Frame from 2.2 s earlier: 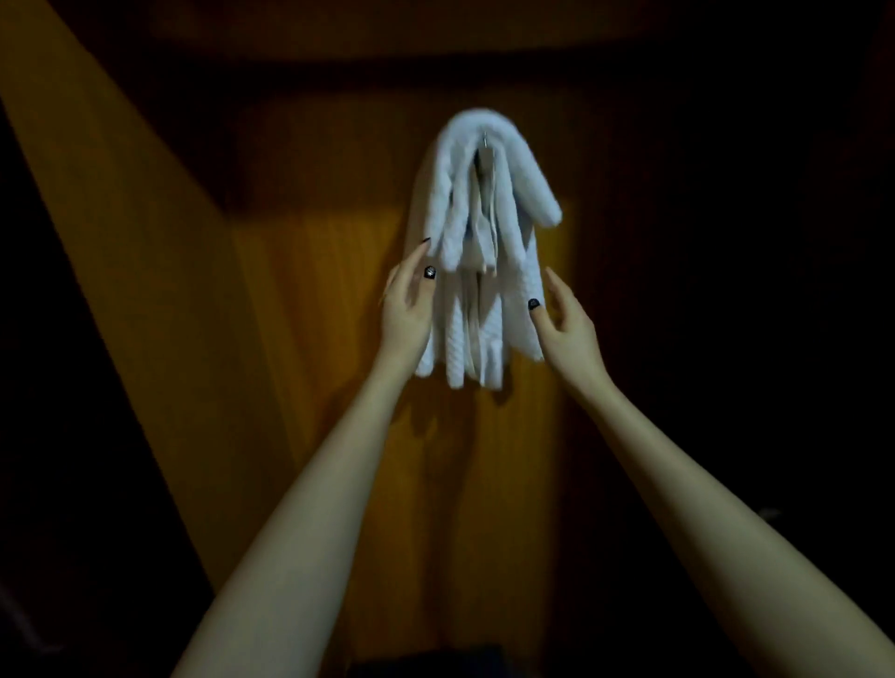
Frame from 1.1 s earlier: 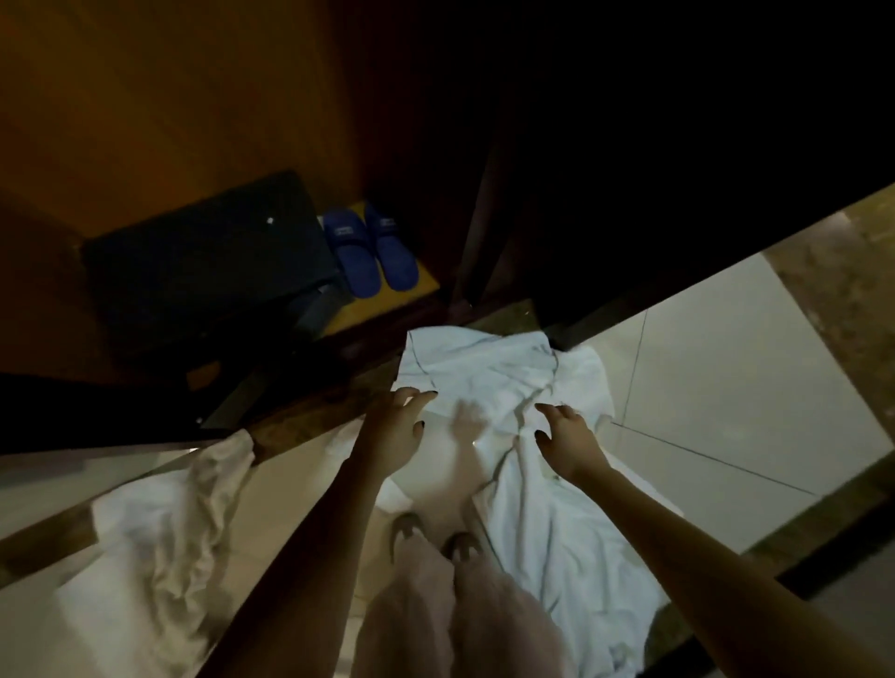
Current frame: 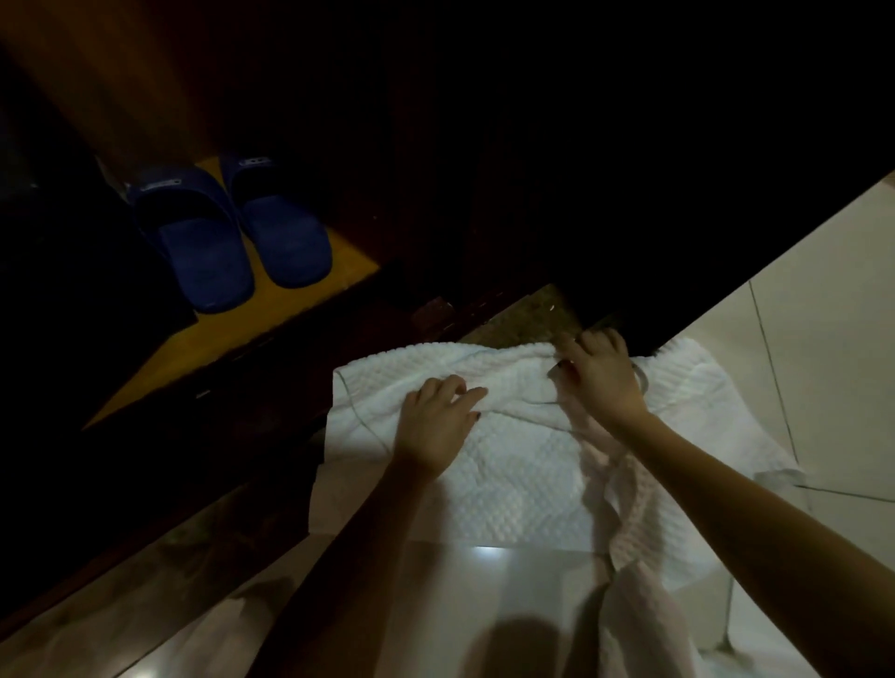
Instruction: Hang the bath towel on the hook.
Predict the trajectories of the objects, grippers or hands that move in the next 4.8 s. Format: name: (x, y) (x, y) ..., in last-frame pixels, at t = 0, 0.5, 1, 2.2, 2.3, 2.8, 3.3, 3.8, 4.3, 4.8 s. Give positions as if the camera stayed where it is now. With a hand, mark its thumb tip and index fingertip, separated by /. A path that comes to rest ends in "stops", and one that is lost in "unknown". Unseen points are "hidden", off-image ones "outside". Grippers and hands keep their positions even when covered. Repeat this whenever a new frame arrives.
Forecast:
white waffle-textured bath towel: (538, 447) (518, 432) hidden hidden hidden hidden hidden hidden hidden hidden
left hand: (477, 413)/(480, 386) (386, 220)/(399, 229) unknown
right hand: (564, 370)/(566, 348) (577, 312)/(556, 293) unknown

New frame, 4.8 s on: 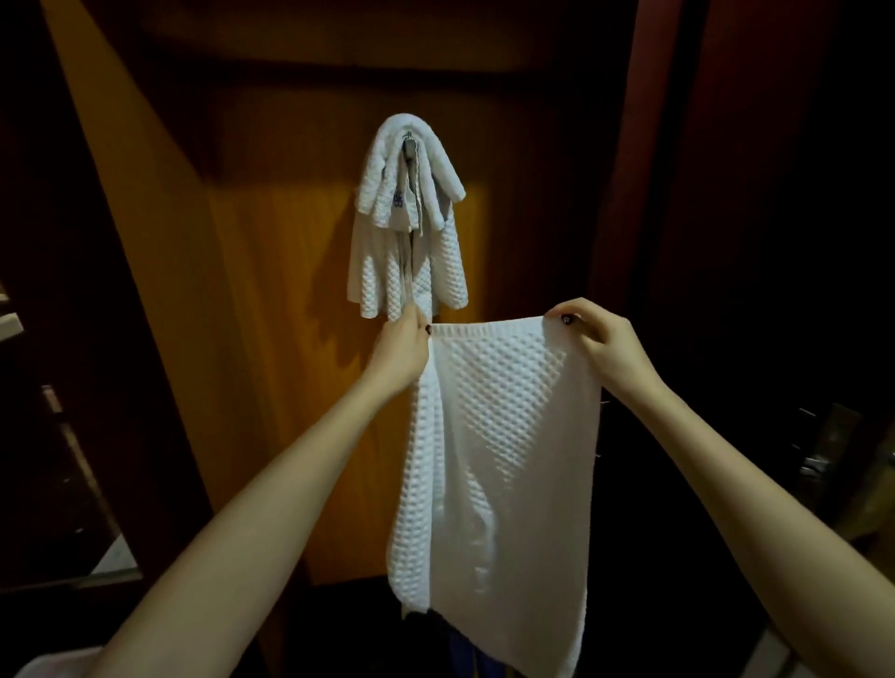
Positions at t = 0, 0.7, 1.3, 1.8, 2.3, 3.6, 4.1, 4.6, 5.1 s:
white waffle-textured bath towel: (501, 475) (445, 486) (481, 465) (518, 477) (524, 468) (536, 468) (512, 451) (517, 472) (581, 493)
left hand: (418, 327)/(422, 331) (427, 314)/(446, 297) (435, 327)/(436, 323) (515, 324)/(511, 347) (524, 303)/(515, 327) (537, 328)/(513, 334) (529, 290)/(503, 303) (536, 327)/(523, 324) (557, 369)/(531, 367)
right hand: (566, 327)/(544, 315) (463, 377)/(485, 365) (523, 329)/(514, 327) (540, 335)/(540, 334) (551, 347)/(553, 333) (545, 308)/(557, 329) (554, 348)/(565, 335) (551, 319)/(565, 332) (581, 340)/(583, 333)

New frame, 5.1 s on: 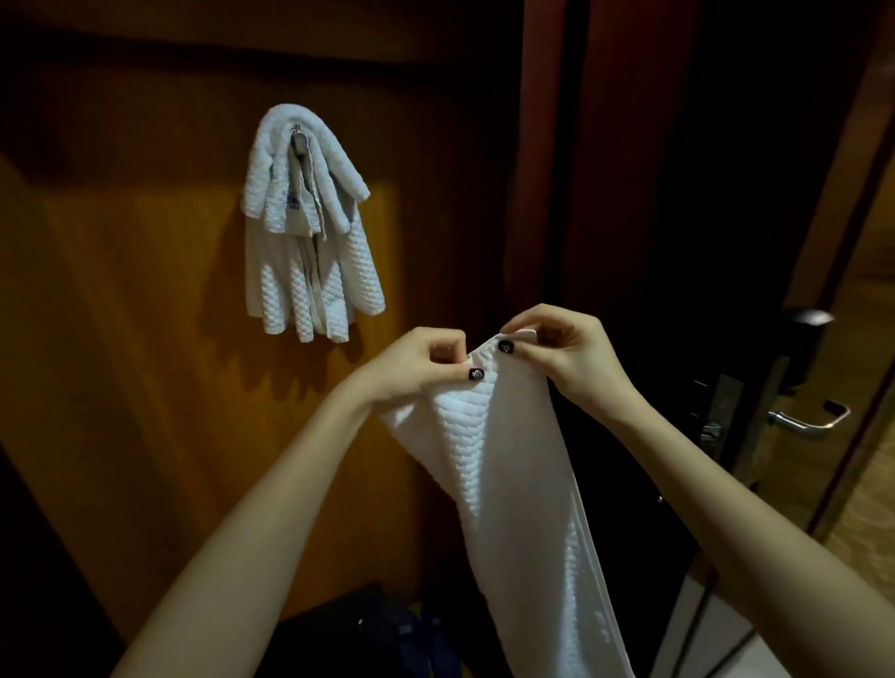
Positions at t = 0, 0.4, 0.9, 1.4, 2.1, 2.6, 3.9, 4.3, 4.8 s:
white waffle-textured bath towel: (517, 503) (513, 505) (505, 479) (525, 463) (477, 496) (444, 515) (470, 485) (463, 481) (461, 494)
left hand: (482, 375)/(455, 376) (488, 369)/(458, 373) (437, 367)/(457, 334) (411, 360)/(396, 359) (404, 315)/(403, 302) (368, 353)/(392, 367) (445, 311)/(455, 301) (439, 314)/(446, 302) (411, 318)/(416, 305)
right hand: (502, 344)/(503, 336) (520, 336)/(516, 326) (543, 291)/(539, 271) (561, 274)/(560, 256) (565, 317)/(567, 325) (525, 375)/(533, 387) (460, 320)/(468, 325) (447, 313)/(461, 319) (478, 354)/(504, 351)

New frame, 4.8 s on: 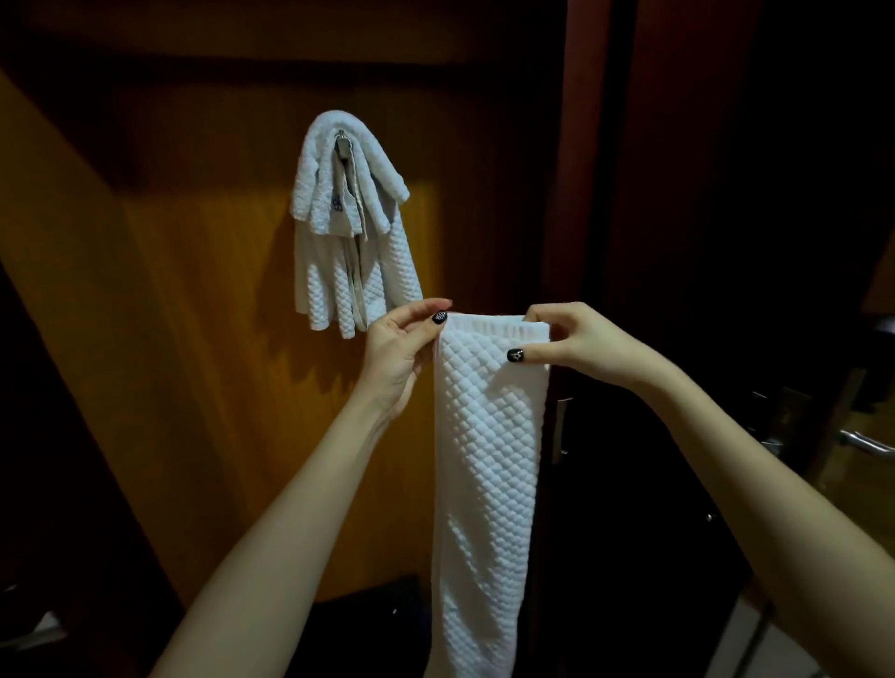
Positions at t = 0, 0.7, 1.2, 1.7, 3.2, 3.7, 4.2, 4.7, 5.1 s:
white waffle-textured bath towel: (485, 496) (502, 490) (486, 482) (440, 461) (398, 402) (421, 435) (440, 413) (404, 372) (368, 332)
left hand: (442, 318)/(447, 305) (493, 352)/(429, 257) (478, 341)/(486, 293) (436, 306)/(447, 268) (244, 280)/(243, 241) (341, 306)/(377, 293) (394, 365)/(419, 338) (350, 318)/(368, 316) (305, 326)/(332, 299)
right hand: (508, 356)/(535, 354) (498, 282)/(516, 277) (506, 264)/(509, 224) (458, 300)/(492, 242) (425, 382)/(406, 352) (395, 342)/(354, 329) (452, 361)/(437, 346) (460, 365)/(427, 336) (424, 288)/(407, 289)

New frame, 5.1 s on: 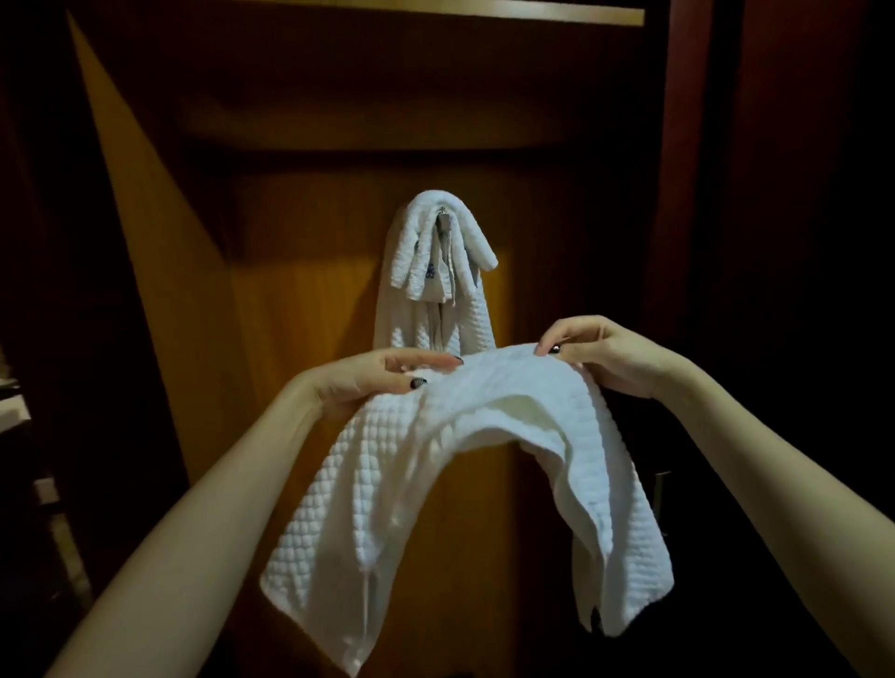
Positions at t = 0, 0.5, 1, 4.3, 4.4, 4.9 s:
white waffle-textured bath towel: (492, 398) (484, 264) (488, 194) (488, 312) (498, 336) (498, 336)
left hand: (428, 392)/(456, 364) (391, 217)/(406, 213) (392, 166)/(406, 152) (390, 375)/(386, 365) (405, 417)/(399, 402) outside/(523, 648)
right hand: (547, 354)/(537, 356) (527, 245)/(500, 227) (515, 168)/(503, 159) (491, 369)/(497, 356) (493, 408)/(500, 389) outside

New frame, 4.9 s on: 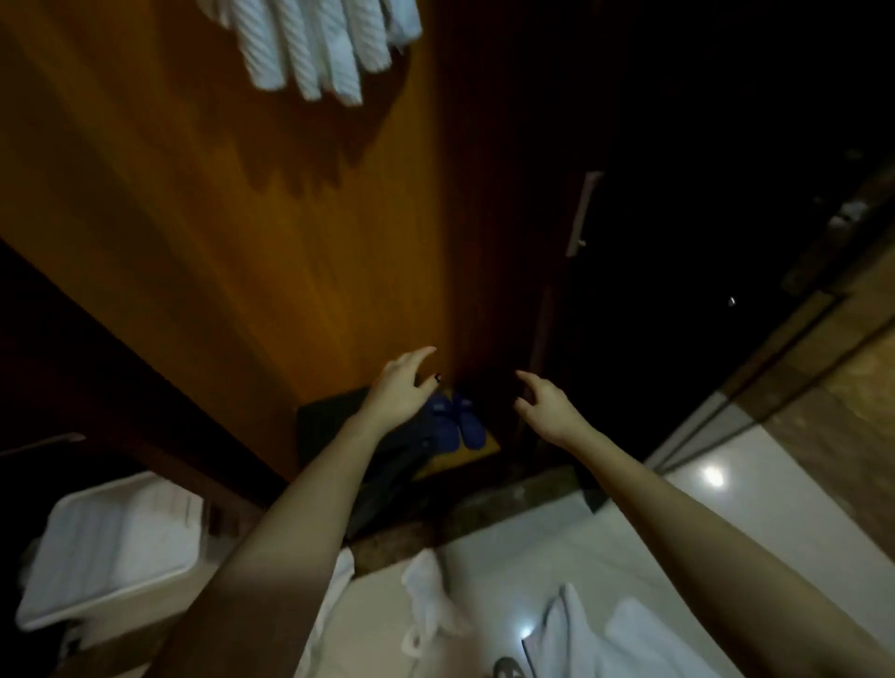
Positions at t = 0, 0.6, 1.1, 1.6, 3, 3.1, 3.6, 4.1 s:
white waffle-textured bath towel: (564, 639) (564, 639) (564, 639) (596, 671) outside outside (624, 663) (428, 491)
left hand: (436, 374)/(433, 344) (593, 620)/(594, 594) (579, 644)/(584, 629) (576, 638)/(581, 616) (765, 497)/(750, 488) (715, 467)/(695, 454) (702, 337)/(676, 332) (418, 363)/(423, 363)
right hand: (513, 401)/(519, 371) outside outside outside (892, 535)/outside outside (673, 422)/(643, 369) (507, 194)/(506, 226)

